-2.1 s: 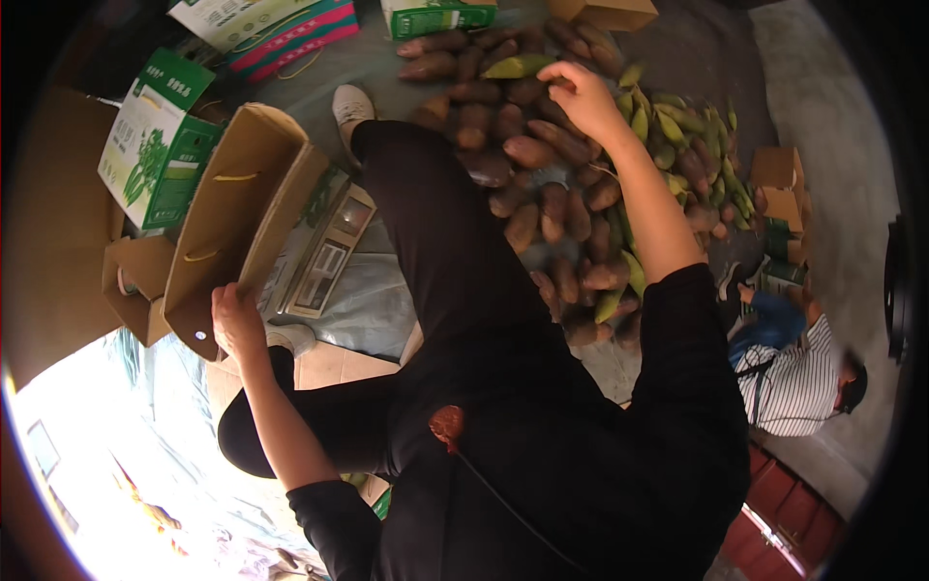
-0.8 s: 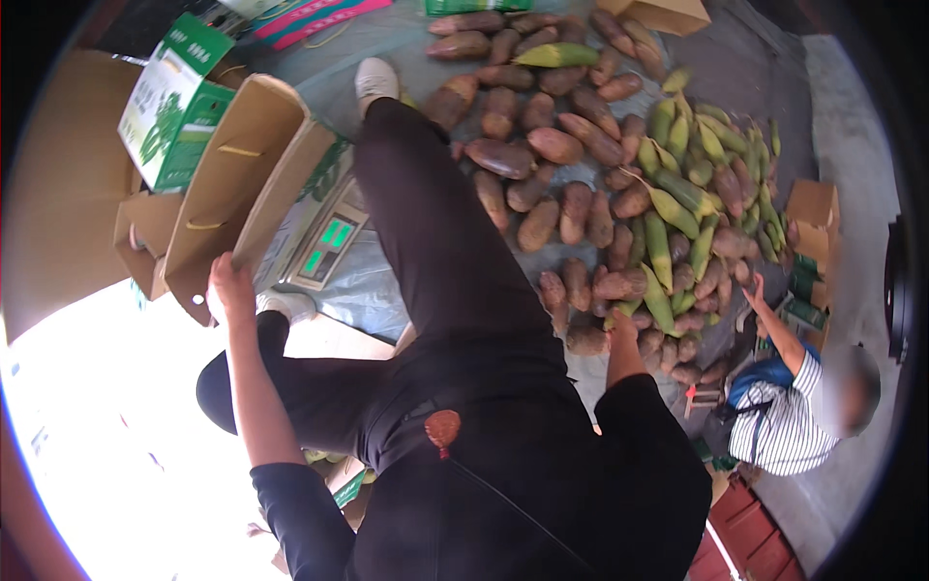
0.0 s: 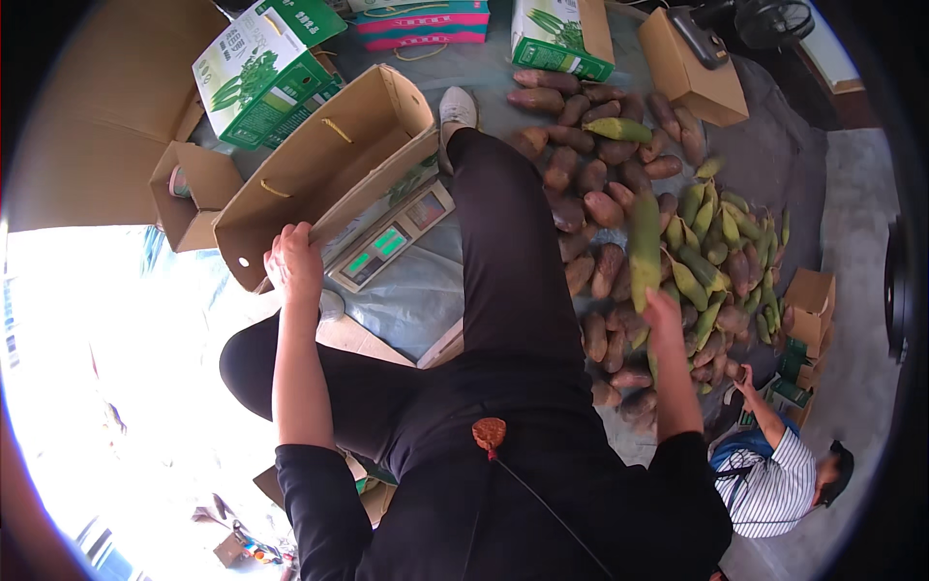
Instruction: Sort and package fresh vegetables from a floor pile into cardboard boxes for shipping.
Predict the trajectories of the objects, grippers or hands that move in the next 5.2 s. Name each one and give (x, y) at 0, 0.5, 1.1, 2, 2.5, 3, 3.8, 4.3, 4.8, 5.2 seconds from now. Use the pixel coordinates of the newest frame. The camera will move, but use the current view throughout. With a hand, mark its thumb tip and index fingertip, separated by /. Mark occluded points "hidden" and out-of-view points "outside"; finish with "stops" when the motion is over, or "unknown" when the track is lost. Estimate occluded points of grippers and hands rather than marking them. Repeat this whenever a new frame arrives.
green radish: (644, 247) (362, 124) hidden hidden hidden (367, 159) stops
green radish: (688, 283) (688, 283) (688, 283) (688, 283) (690, 263) (657, 183) (343, 196) stops
left hand: (310, 244)/(309, 232) (309, 247)/(304, 236) (309, 240)/(301, 228) (295, 248)/(284, 240) (297, 249)/(289, 240) (315, 246)/(312, 237) (312, 245)/(306, 235) (309, 246)/(303, 239) (309, 250)/(307, 246) (317, 245)/(315, 240)
right hand: (651, 291)/(644, 288) (405, 128)/(427, 127) (442, 147)/(438, 126) (666, 269)/(673, 250) (674, 272)/(672, 273) (696, 183)/(692, 178) (407, 88)/(405, 82) (609, 152)/(611, 145) (589, 127)/(586, 125) (615, 131)/(614, 130)

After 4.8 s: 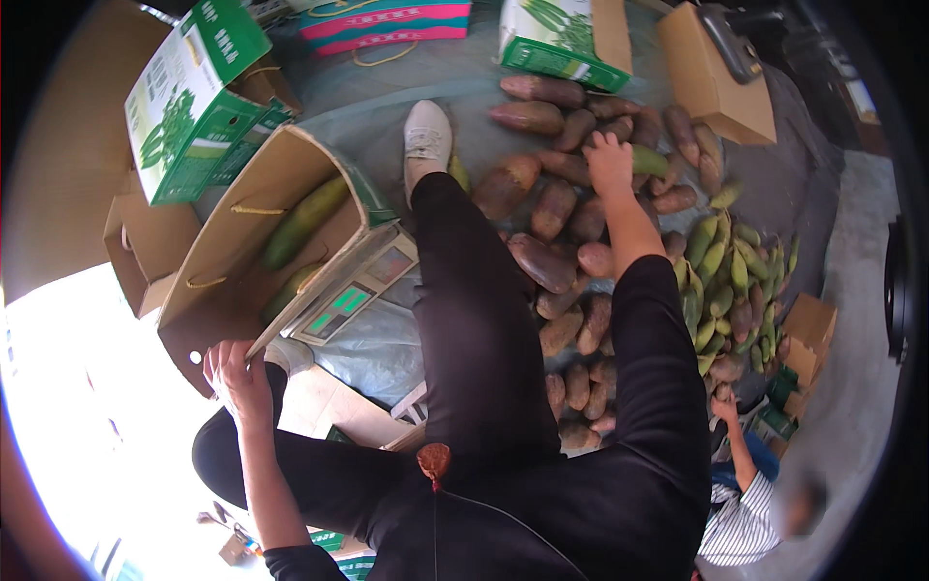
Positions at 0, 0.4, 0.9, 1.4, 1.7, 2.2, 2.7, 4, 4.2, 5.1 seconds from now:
green radish: (643, 161) (637, 160) (625, 159) (207, 306) (283, 321) hidden hidden hidden hidden hidden
green radish: (643, 431) (643, 431) (643, 431) (643, 431) (643, 431) (643, 431) (643, 398) (682, 377) (649, 573) hidden
left hand: (256, 352)/(252, 349) (262, 348)/(259, 344) (264, 341)/(260, 336) (264, 340)/(256, 333) (261, 338)/(249, 326) (250, 325)/(238, 313) (236, 320)/(220, 309) (259, 340)/(246, 327) (263, 343)/(255, 334) (254, 323)/(243, 309)
right hand: (595, 156)/(591, 152) (627, 165)/(625, 162) (673, 136)/(679, 131) (196, 223)/(198, 212) (289, 241)/(290, 195) (673, 319)/(673, 313) (629, 404)/(642, 393) (667, 352)/(697, 333) (679, 331)/(722, 289) (660, 300)/(676, 290)

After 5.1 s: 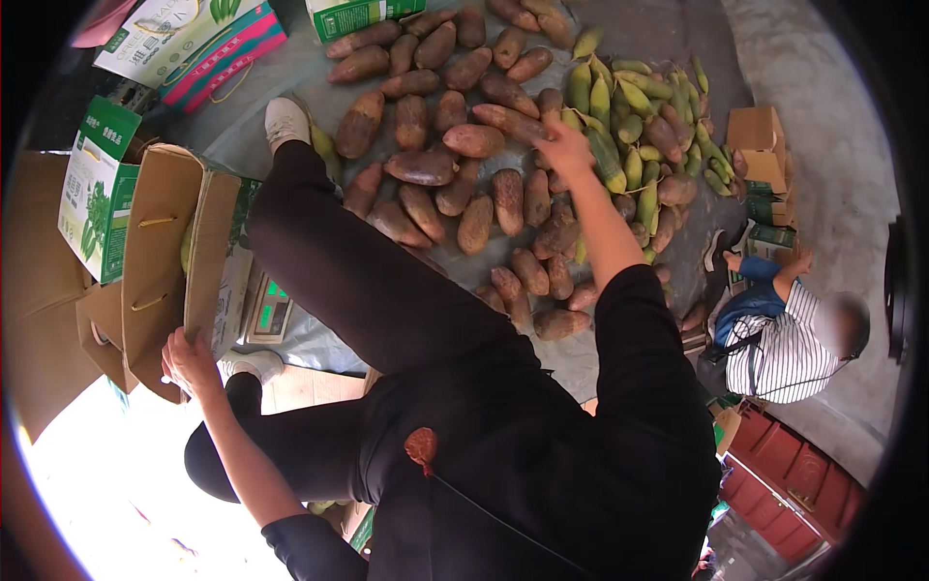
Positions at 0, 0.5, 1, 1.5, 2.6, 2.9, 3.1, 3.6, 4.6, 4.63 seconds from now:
green radish: (605, 218) (605, 218) (590, 208) (557, 116) (189, 240) (189, 240) (189, 240) hidden hidden hidden
left hand: (201, 326)/(189, 318) (194, 337)/(182, 334) (196, 339)/(184, 335) (211, 334)/(201, 327) (207, 326)/(193, 318) (204, 329)/(182, 315) (200, 332)/(177, 319) (198, 336)/(175, 321) (188, 350)/(163, 342) (187, 352)/(162, 344)
right hand: (549, 140)/(562, 126) (600, 217)/(627, 197) (590, 222)/(603, 199) (575, 123)/(598, 99) (343, 90)/(345, 76) (511, 148)/(513, 143) (535, 183)/(537, 178) (544, 195)/(547, 194) (609, 195)/(636, 178) (609, 197)/(637, 177)

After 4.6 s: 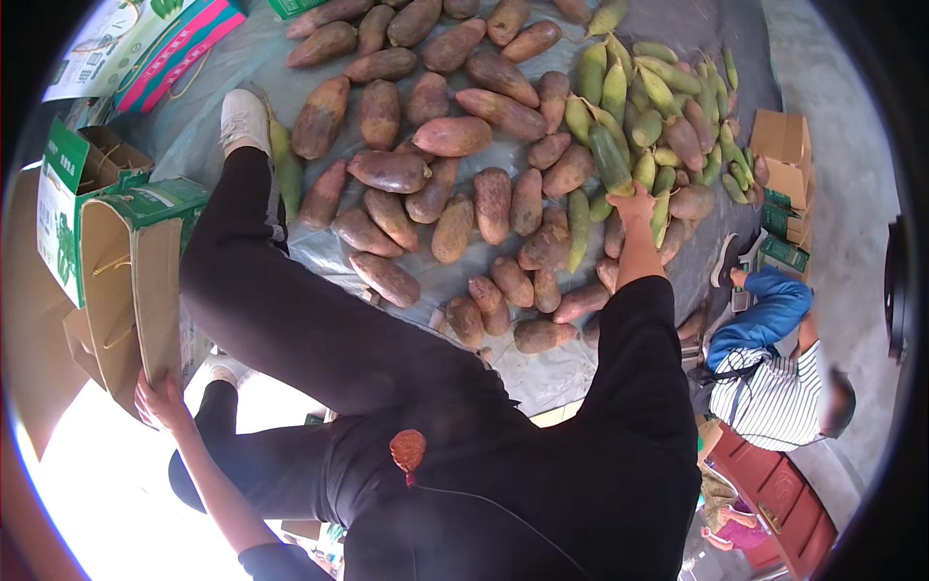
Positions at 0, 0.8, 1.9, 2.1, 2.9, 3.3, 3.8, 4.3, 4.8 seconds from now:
green and white cardboard box with yellow handles: (142, 295) (142, 295) (142, 295) (142, 295) (142, 295) (142, 295) (139, 300) (130, 319) (132, 480)
large dark green radish: (611, 158) (618, 181) (111, 249) (138, 316) (149, 310) (149, 310) (149, 310) (151, 325) (135, 443)
left hand: (163, 374)/(139, 369) (165, 368)/(144, 364) (182, 368)/(161, 358) (180, 365)/(159, 354) (169, 365)/(144, 360) (125, 393)/(108, 387) (143, 387)/(147, 377) (136, 371)/(145, 373) (146, 479)/(157, 467)
right hand: (611, 199)/(645, 180) (589, 190)/(607, 199) (108, 290)/(100, 245) (101, 324)/(75, 279) (421, 169)/(419, 154) (263, 117)/(263, 100) (135, 174)/(140, 145) (112, 172)/(118, 151) (61, 412)/(52, 363)

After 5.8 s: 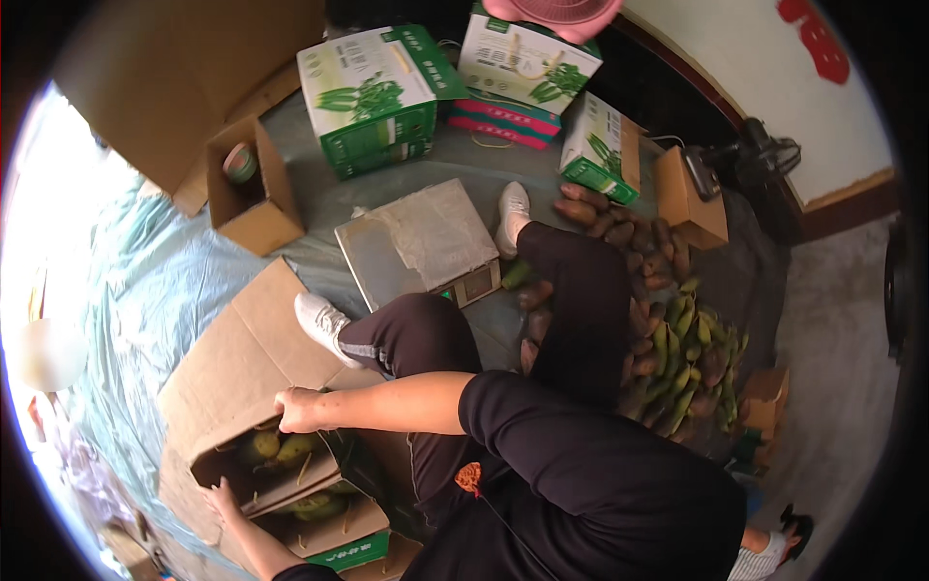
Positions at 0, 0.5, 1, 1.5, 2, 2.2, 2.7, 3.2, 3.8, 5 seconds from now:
green and white cardboard box with yellow handles: (276, 458) (274, 458) (401, 472) stops
green and white cardboard box with yellow handles: (374, 99) (374, 99) (374, 99) (376, 89) (365, 93) (374, 83) (419, 147) (424, 200) (442, 195) (438, 200)
left hand: (222, 481)/(197, 487) (226, 467)/(206, 465) (303, 259)/(292, 227) (429, 148)/(434, 141) (395, 130)/(394, 129) (370, 93)/(371, 94) (356, 215)/(366, 205) (337, 269)/(352, 258) (418, 293)/(418, 252) (526, 361)/(528, 355)
right hand: (288, 428)/(281, 413) (381, 246)/(370, 238) (502, 226)/(492, 222) (515, 257)/(500, 247) (528, 248)/(513, 237) (521, 247)/(510, 234) (507, 251)/(500, 240) (481, 281)/(471, 262) (479, 199)/(459, 173) (588, 297)/(607, 278)

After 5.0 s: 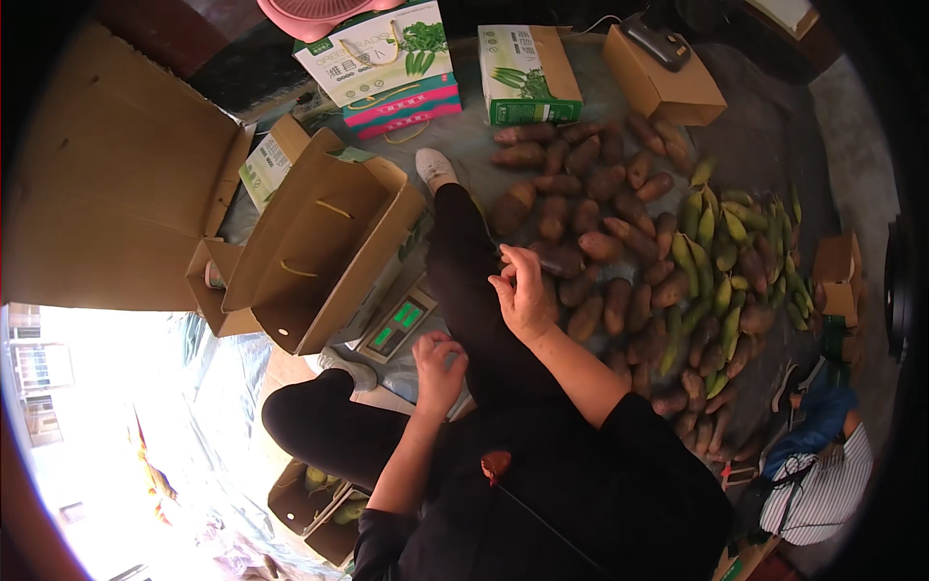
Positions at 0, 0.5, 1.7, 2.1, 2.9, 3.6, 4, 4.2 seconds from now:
left hand: (464, 359)/(461, 354) (487, 381)/(484, 373) (344, 460)/(337, 456) (355, 477)/(348, 474) (330, 343)/(306, 308) (331, 315)/(326, 305) (317, 321)/(314, 307) (317, 322)/(314, 308)
right hand: (495, 278)/(505, 249) (470, 321)/(463, 296) (328, 430)/(307, 415) (329, 430)/(308, 412) (537, 221)/(538, 204) (660, 290)/(662, 285) (678, 319)/(679, 319) (672, 355)/(672, 359)

